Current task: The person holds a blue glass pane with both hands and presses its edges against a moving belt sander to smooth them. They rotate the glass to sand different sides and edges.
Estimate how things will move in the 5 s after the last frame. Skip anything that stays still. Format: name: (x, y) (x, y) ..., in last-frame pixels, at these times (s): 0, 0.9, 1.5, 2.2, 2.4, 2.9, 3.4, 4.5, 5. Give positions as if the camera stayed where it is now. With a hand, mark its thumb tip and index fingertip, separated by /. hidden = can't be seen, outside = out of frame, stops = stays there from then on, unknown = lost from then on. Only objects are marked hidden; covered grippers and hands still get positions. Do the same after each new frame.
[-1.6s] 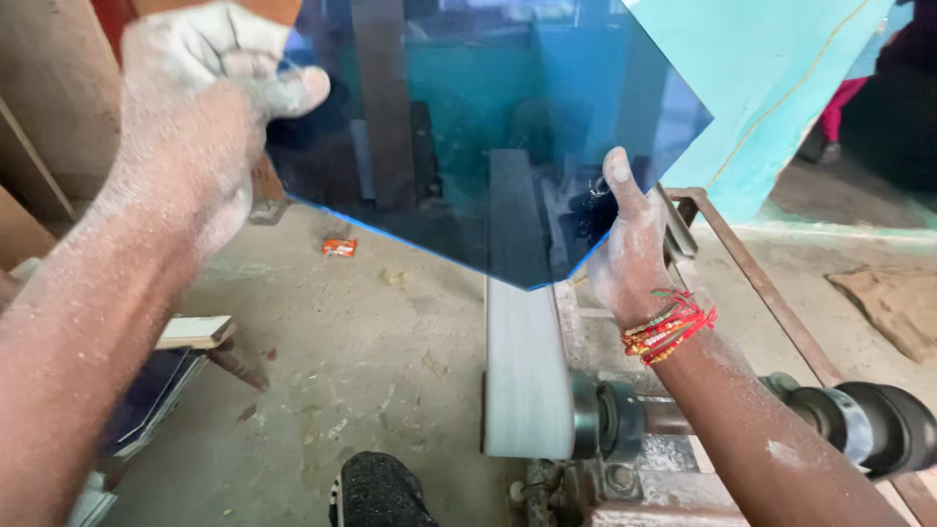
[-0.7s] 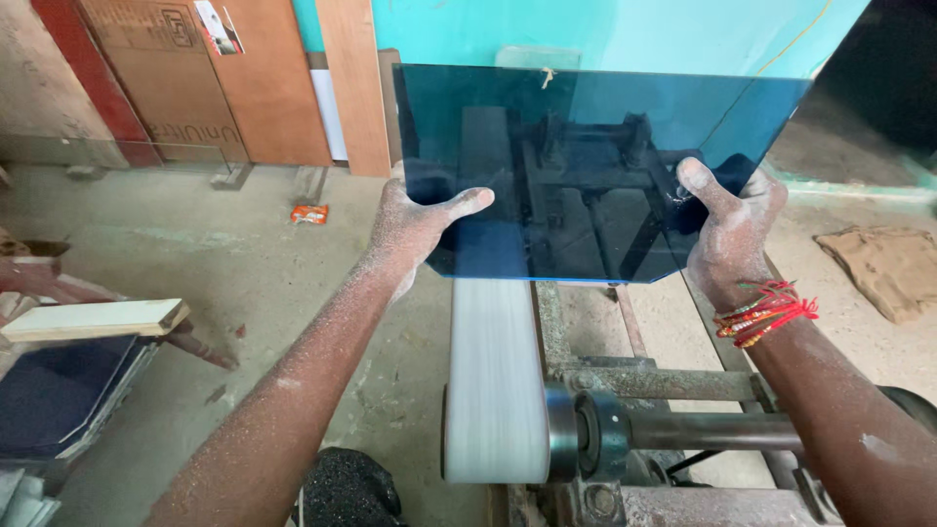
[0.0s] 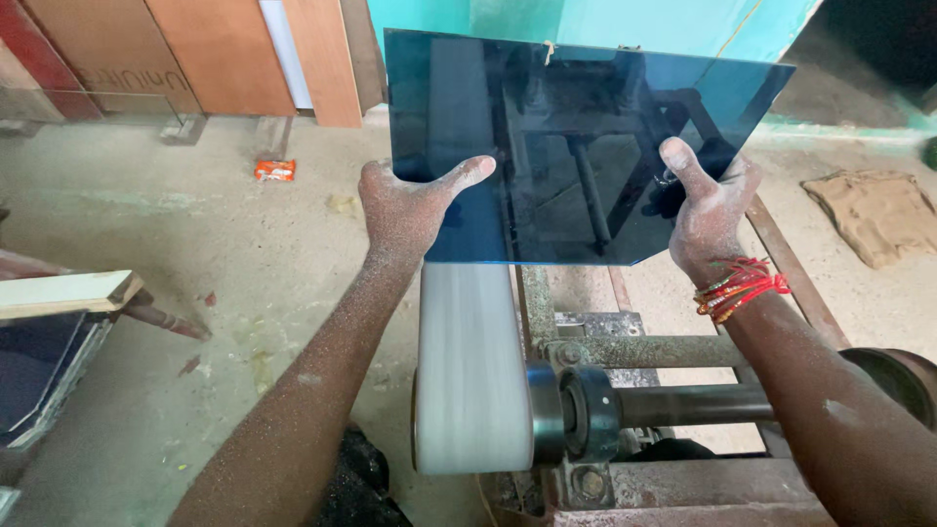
blue glass pane: (571, 154) (565, 147) (564, 151) (563, 148) (560, 149) (554, 150) (563, 140) (548, 146) (487, 141)
left hand: (486, 164)/(462, 162) (480, 163)/(443, 173) (478, 167)/(447, 172) (479, 170)/(454, 179) (474, 169)/(445, 186) (467, 169)/(442, 179) (469, 156)/(442, 157) (454, 157)/(414, 190) (399, 162)/(373, 159)
right hand: (669, 146)/(676, 149) (665, 131)/(668, 138) (659, 135)/(664, 148) (654, 138)/(653, 135) (649, 140)/(651, 130) (644, 140)/(641, 129) (649, 133)/(653, 127) (638, 132)/(646, 128) (583, 131)/(591, 120)

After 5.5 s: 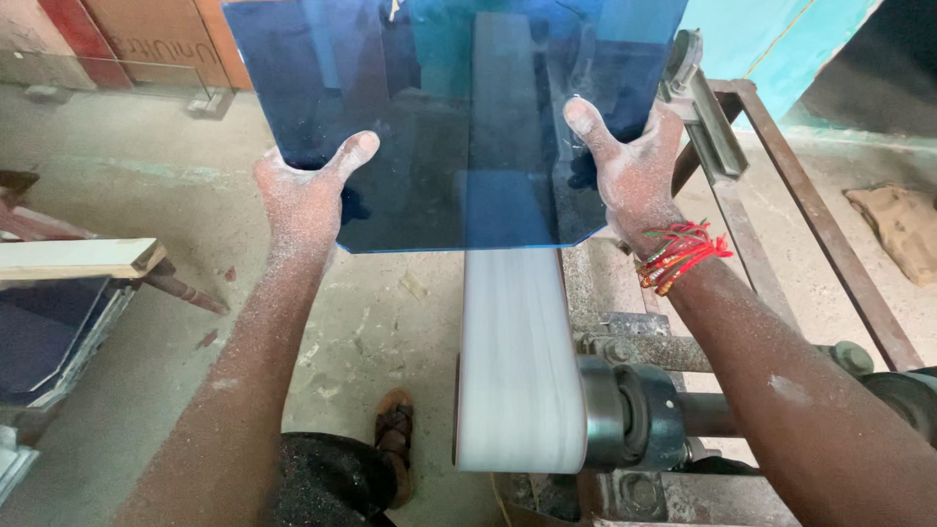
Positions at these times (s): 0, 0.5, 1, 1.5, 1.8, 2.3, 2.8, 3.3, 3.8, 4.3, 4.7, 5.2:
blue glass pane: (466, 124) (425, 120) (413, 112) (415, 111) (418, 112) (438, 111) (470, 114) (522, 111) (565, 118) (586, 118) (601, 119) (605, 119)
left hand: (371, 142)/(345, 133) (336, 136)/(311, 128) (322, 130)/(300, 117) (322, 126)/(297, 111) (327, 123)/(303, 108) (346, 120)/(323, 112) (382, 121)/(355, 124) (437, 121)/(412, 112) (475, 122)/(433, 135) (496, 127)/(456, 153) (510, 126)/(474, 146) (513, 125)/(481, 138)
right hand: (569, 109)/(585, 90) (535, 109)/(543, 102) (524, 106)/(535, 99) (531, 104)/(545, 91) (526, 102)/(536, 103) (549, 99)/(555, 92) (581, 105)/(592, 97) (636, 107)/(669, 79) (678, 110)/(690, 92) (701, 111)/(738, 99) (715, 117)/(718, 108) (716, 115)/(718, 109)

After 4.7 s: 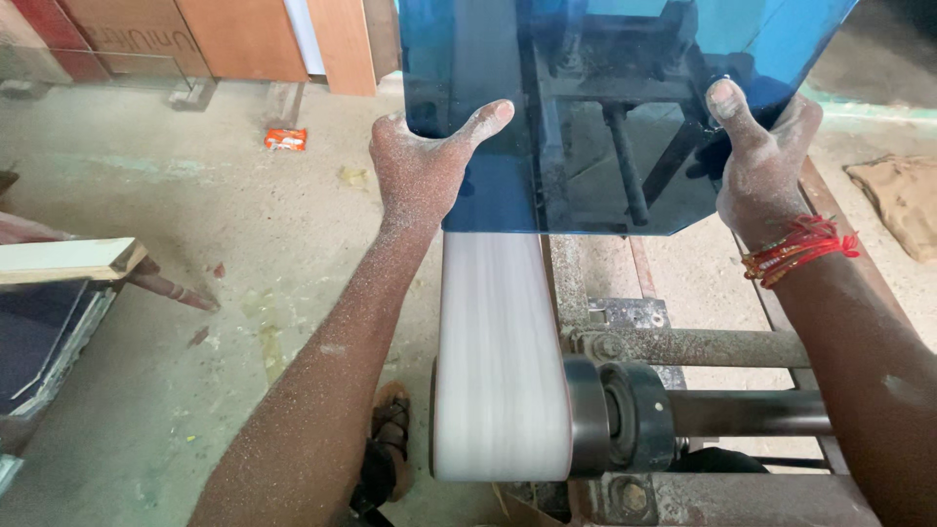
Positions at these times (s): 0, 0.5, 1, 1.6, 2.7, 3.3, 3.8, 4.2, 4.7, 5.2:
blue glass pane: (600, 100) (604, 99) (601, 99) (607, 101) (610, 101) (587, 98) (574, 95) (555, 95) (548, 97) (527, 96)
left hand: (504, 108)/(467, 131) (507, 108)/(474, 123) (503, 107)/(477, 114) (503, 115)/(477, 122) (504, 110)/(475, 118) (484, 110)/(460, 115) (470, 105)/(447, 111) (454, 107)/(425, 113) (445, 109)/(405, 116) (426, 107)/(379, 107)
right hand: (720, 95)/(723, 86) (721, 92)/(723, 86) (722, 89)/(741, 79) (726, 97)/(735, 92) (728, 94)/(756, 66) (716, 86)/(754, 57) (703, 80)/(727, 60) (688, 83)/(691, 69) (674, 81)/(686, 51) (660, 80)/(668, 52)

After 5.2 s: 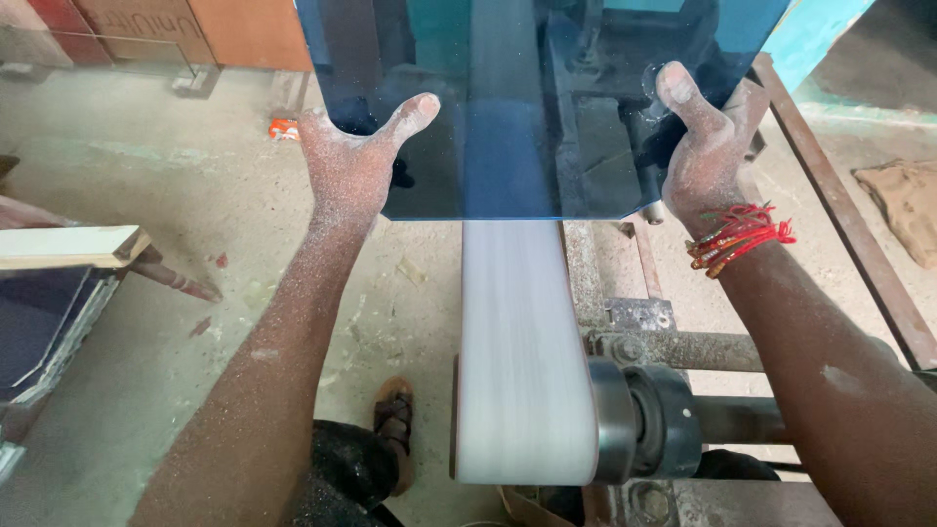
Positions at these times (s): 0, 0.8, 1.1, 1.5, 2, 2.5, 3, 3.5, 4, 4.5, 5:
blue glass pane: (534, 91) (505, 90) (491, 90) (469, 92) (434, 92) (420, 90) (420, 90) (417, 88) (417, 86) (419, 84) (466, 77)
left hand: (431, 102)/(382, 101) (402, 105)/(348, 100) (386, 106)/(311, 109) (363, 105)/(292, 105) (331, 110)/(275, 100) (314, 108)/(249, 97) (311, 100)/(237, 94) (310, 100)/(237, 90) (309, 100)/(231, 85) (320, 96)/(285, 80) (361, 82)/(297, 77)
right hand: (672, 76)/(679, 47) (638, 71)/(641, 65) (625, 73)/(640, 43) (603, 72)/(640, 28) (570, 69)/(580, 50) (561, 67)/(564, 48) (558, 72)/(561, 57) (556, 71)/(560, 63) (561, 72)/(565, 57) (559, 65)/(554, 63) (601, 58)/(607, 44)

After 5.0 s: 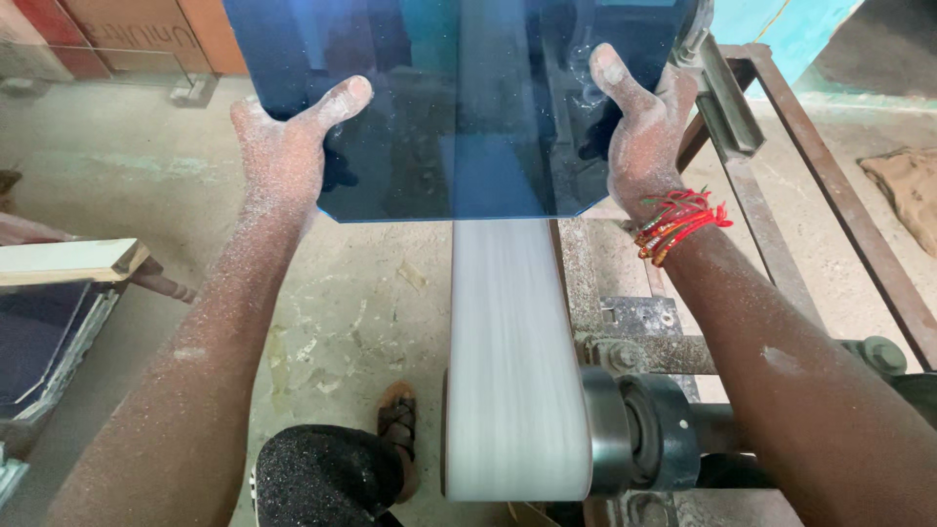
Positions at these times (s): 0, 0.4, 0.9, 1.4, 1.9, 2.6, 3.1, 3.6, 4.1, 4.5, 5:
blue glass pane: (466, 81) (528, 84) (612, 85) (634, 95) (557, 83) (444, 101) (410, 99) (498, 36) (544, 52) (541, 32) (562, 1)
left hand: (361, 88)/(299, 85) (430, 95)/(386, 83) (515, 90)/(487, 90) (526, 104)/(497, 109) (443, 111)/(398, 97) (338, 133)/(266, 120) (309, 129)/(239, 116) (237, 53)/(239, 87) (499, 88)/(488, 58) (533, 124)/(507, 43) (580, 104)/(515, 20)
right hand: (600, 58)/(607, 43) (662, 68)/(655, 66) (748, 85)/(735, 88) (781, 89)/(781, 80) (702, 85)/(719, 57) (593, 86)/(610, 52) (566, 75)/(574, 51) (651, 22)/(619, 23) (613, 61)/(561, 61) (603, 82)/(566, 92) (643, 76)/(599, 78)

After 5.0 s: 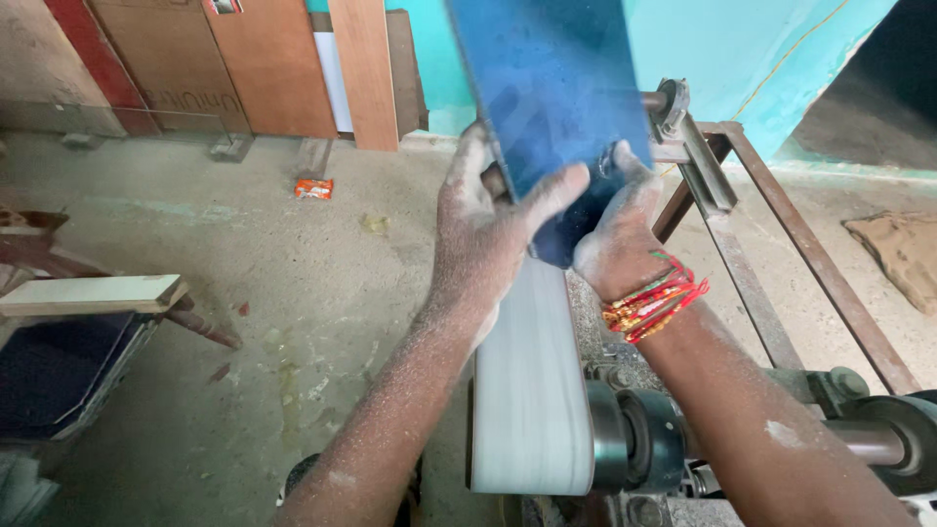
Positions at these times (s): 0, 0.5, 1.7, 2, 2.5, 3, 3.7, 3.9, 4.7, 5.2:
blue glass pane: (556, 95) (525, 87) (433, 124) (430, 126) (433, 132) (433, 131) (437, 130) (429, 131) (424, 136) (414, 135)
left hand: (572, 177)/(521, 111) (487, 124)/(447, 135) (384, 184)/(398, 226) (381, 188)/(400, 222) (382, 191)/(411, 218) (380, 187)/(412, 216) (380, 188)/(415, 216) (378, 190)/(414, 218) (375, 198)/(413, 214) (371, 205)/(407, 215)
right hand: (624, 150)/(588, 151) (675, 136)/(605, 101) (568, 141)/(594, 116) (560, 148)/(590, 121) (543, 146)/(572, 125) (541, 141)/(587, 134) (538, 139)/(578, 135) (535, 141)/(570, 130) (530, 145)/(573, 131) (530, 154)/(580, 134)

